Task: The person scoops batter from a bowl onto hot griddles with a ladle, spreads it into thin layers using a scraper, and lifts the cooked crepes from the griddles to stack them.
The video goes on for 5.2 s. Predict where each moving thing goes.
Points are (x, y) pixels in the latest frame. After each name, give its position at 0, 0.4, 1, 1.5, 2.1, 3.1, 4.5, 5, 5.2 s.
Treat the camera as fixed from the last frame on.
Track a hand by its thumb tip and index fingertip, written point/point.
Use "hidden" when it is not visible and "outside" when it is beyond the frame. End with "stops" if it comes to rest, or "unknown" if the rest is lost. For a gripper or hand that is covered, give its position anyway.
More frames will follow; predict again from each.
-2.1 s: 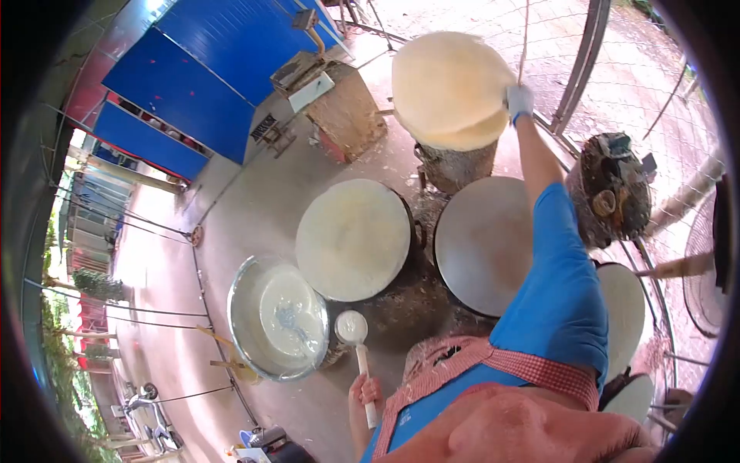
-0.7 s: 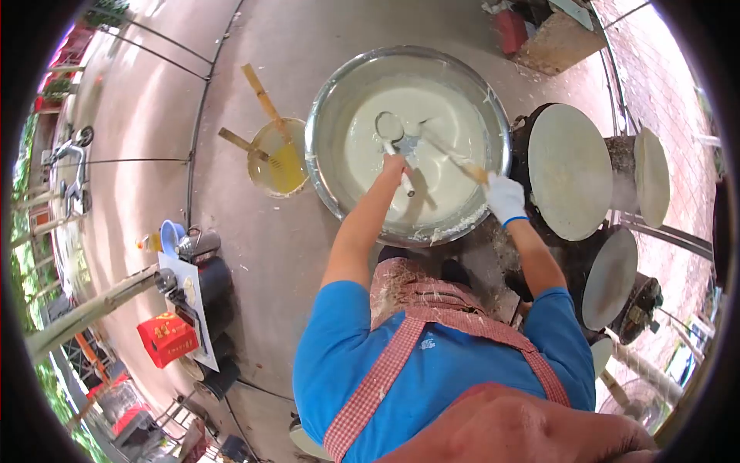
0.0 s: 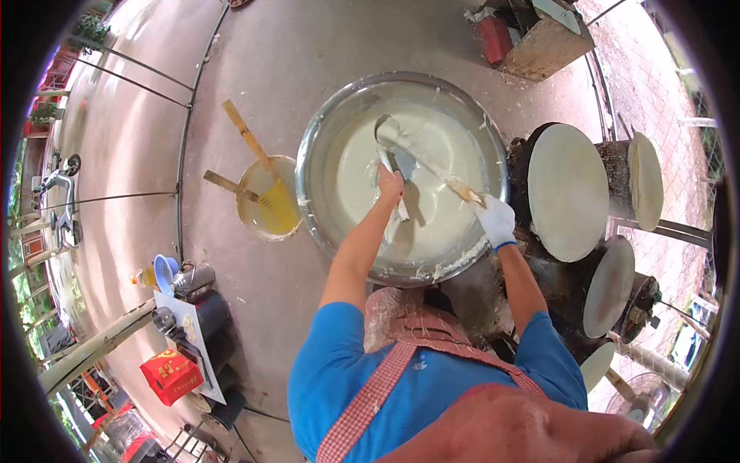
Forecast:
metal ladle with pale handle: (385, 160) (416, 156) (429, 298) (539, 318) (632, 319) (589, 281) (546, 303) (534, 310) (529, 312)
long flat wooden scraper: (439, 174) (475, 185) (496, 250) (536, 334) (610, 372) (620, 331) (635, 311) (628, 292) (607, 303)
left hand: (397, 174)/(381, 162) (427, 170)/(415, 170) (413, 314)/(413, 327) (524, 319)/(528, 332) (620, 331)/(623, 320) (572, 296)/(585, 278) (534, 329)/(540, 303) (523, 336)/(528, 313) (520, 338)/(521, 315)
right hand: (471, 207)/(480, 206) (498, 237)/(506, 226) (514, 302)/(508, 293) (525, 369)/(522, 359) (584, 397)/(590, 394) (601, 345)/(601, 339) (623, 332)/(622, 326) (620, 321)/(617, 320) (608, 333)/(606, 329)

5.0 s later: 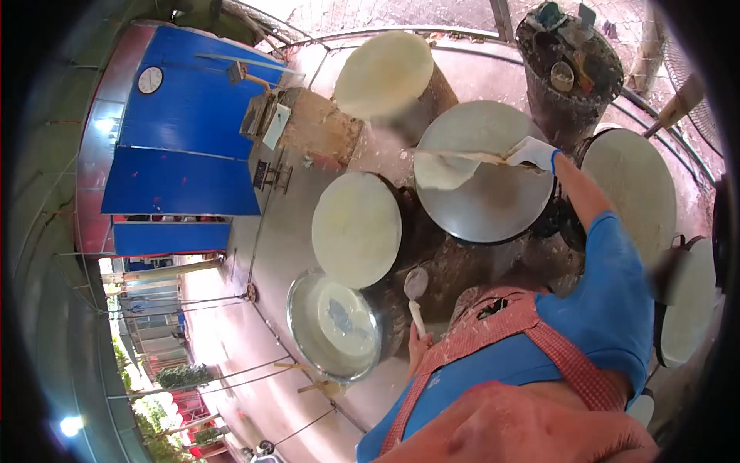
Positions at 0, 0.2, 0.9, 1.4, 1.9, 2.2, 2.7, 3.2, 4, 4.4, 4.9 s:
metal ladle with pale handle: (416, 313) (416, 317) (412, 334) (395, 341) (386, 362) (386, 360) (409, 352) (424, 335) (406, 327) (404, 301) (458, 235)
long flat wooden scraper: (465, 155) (484, 188) (453, 188) (508, 242) (481, 255) (521, 242) (498, 244) (544, 218) (508, 227) (518, 201) (534, 229)
left hand: (430, 334)/(415, 319) (430, 337)/(416, 324) (427, 355)/(414, 342) (398, 358)/(394, 355) (386, 375)/(382, 382) (391, 374)/(387, 383) (408, 360)/(402, 370) (420, 350)/(415, 361) (403, 341)/(395, 351) (400, 313)/(396, 326) (469, 238)/(459, 232)
right hand: (519, 163)/(518, 165) (543, 180)/(537, 181) (519, 173)/(515, 173) (527, 304)/(534, 294) (486, 290)/(493, 284) (519, 278)/(523, 273) (511, 274)/(517, 268) (549, 255)/(552, 246) (524, 259)/(526, 251) (547, 228)/(551, 226) (546, 266)/(551, 259)

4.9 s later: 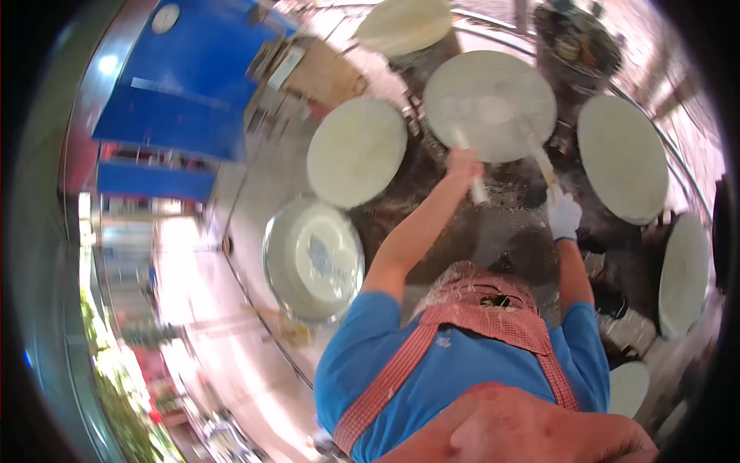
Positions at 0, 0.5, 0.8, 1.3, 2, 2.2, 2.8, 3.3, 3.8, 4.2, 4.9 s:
metal ladle with pale handle: (465, 148) (461, 201) (512, 245) (592, 296) (591, 364) (560, 395) (539, 405) (564, 378) (595, 351) (606, 376) (607, 343)
long flat wooden scraper: (538, 154) (524, 178) (595, 253) (635, 349) (517, 458) outside outside outside outside hidden (647, 431)
left hand: (476, 151)/(465, 147) (459, 207)/(453, 218) (502, 253)/(491, 267) (582, 296)/(573, 300) (589, 353)/(590, 344) (561, 386)/(560, 380) (536, 398)/(534, 393) (561, 365)/(559, 366) (588, 346)/(590, 344) (602, 368)/(598, 369) (597, 351)/(597, 347)
right hand: (550, 191)/(554, 186) (535, 239)/(547, 226) (585, 311)/(594, 306) (603, 388)/(606, 390) (485, 444)/(478, 444) outside outside outside outside unknown

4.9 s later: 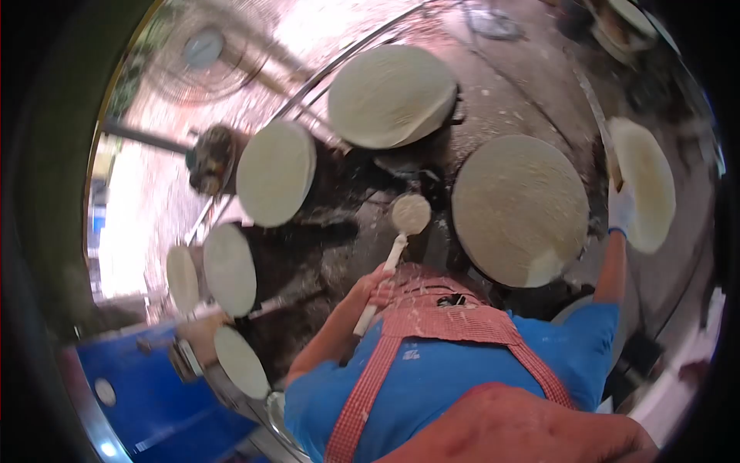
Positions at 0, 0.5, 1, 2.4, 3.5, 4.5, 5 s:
metal ladle with pale handle: (395, 252) (347, 253) (331, 239) (411, 248) (333, 395) (355, 446) (359, 445)
long flat wooden scraper: (598, 118) (338, 158) (318, 51) (669, 261) (235, 359) (329, 444) (328, 436)
thin round crepe: (392, 96) (396, 94) (393, 76) (650, 192) (651, 185) stops
left hand: (394, 271)/(397, 266) (344, 272)/(352, 260) (327, 257)/(336, 248) (394, 263)/(382, 275) (341, 405)/(344, 407) (357, 443)/(358, 443) (357, 442)/(361, 442)
right hand: (613, 181)/(621, 179) (386, 153)/(387, 137) (379, 51)/(386, 48) (652, 246)/(645, 248) (251, 352)/(249, 329) (322, 436)/(320, 430) (328, 433)/(327, 425)

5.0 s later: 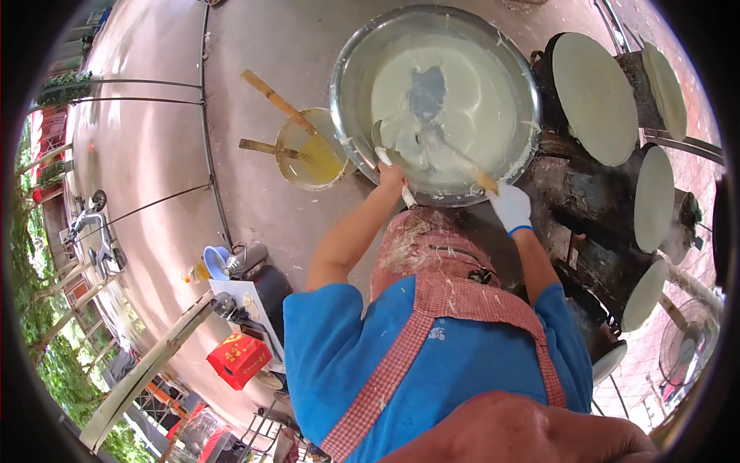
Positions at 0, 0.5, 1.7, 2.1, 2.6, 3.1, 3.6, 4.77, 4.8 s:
metal ladle with pale handle: (383, 157) (396, 143) (399, 186) (567, 203) (617, 339) (611, 387) (625, 378) (638, 339) (636, 339)
long flat wooden scraper: (460, 161) (449, 149) (497, 183) (580, 242) (578, 349) (587, 406) (587, 394) (600, 386) (604, 385)
left hand: (397, 165)/(389, 163) (407, 148)/(402, 148) (395, 231)/(392, 225) (534, 239)/(535, 230) (613, 340)/(611, 339) (606, 385)/(608, 383) (620, 372)/(627, 378) (633, 339)/(637, 334) (631, 339)/(636, 333)
right hand: (485, 191)/(495, 191) (476, 183)/(490, 184) (527, 261)/(530, 253) (563, 304)/(562, 295) (551, 379)/(547, 378) (572, 409)/(569, 411) (578, 392)/(576, 392) (590, 387)/(590, 384) (593, 386)/(593, 383)

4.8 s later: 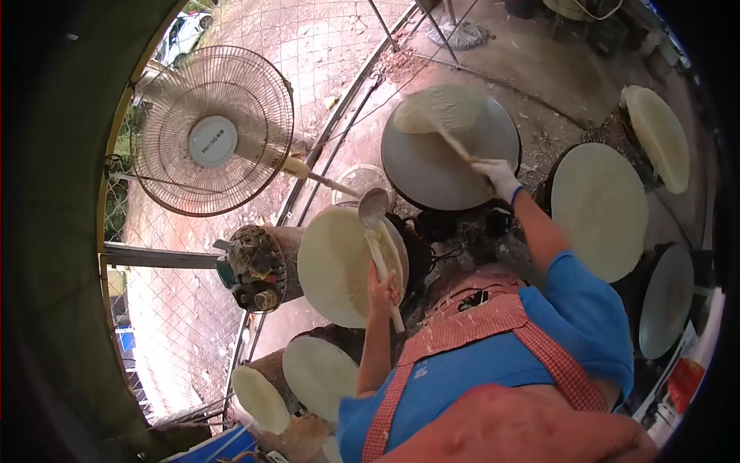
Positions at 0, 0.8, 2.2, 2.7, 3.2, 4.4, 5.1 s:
metal ladle with pale handle: (375, 247) (389, 282) (383, 321) (374, 331) (363, 355) (404, 303) (387, 309)
long flat wooden scraper: (451, 139) (447, 148) (487, 181) (456, 230) (491, 207) (502, 127) (468, 178)
left hand: (393, 276)/(377, 258) (410, 303)/(396, 293) (401, 342)/(386, 329) (385, 362)/(374, 338) (373, 388)/(372, 359) (408, 330)/(406, 324) (390, 327)/(387, 338)
right hand: (481, 166)/(478, 163) (496, 148)/(491, 150) (560, 185)/(556, 182) (482, 261)/(486, 251) (499, 243)/(503, 238) (518, 158)/(519, 154) (498, 215)/(498, 208)

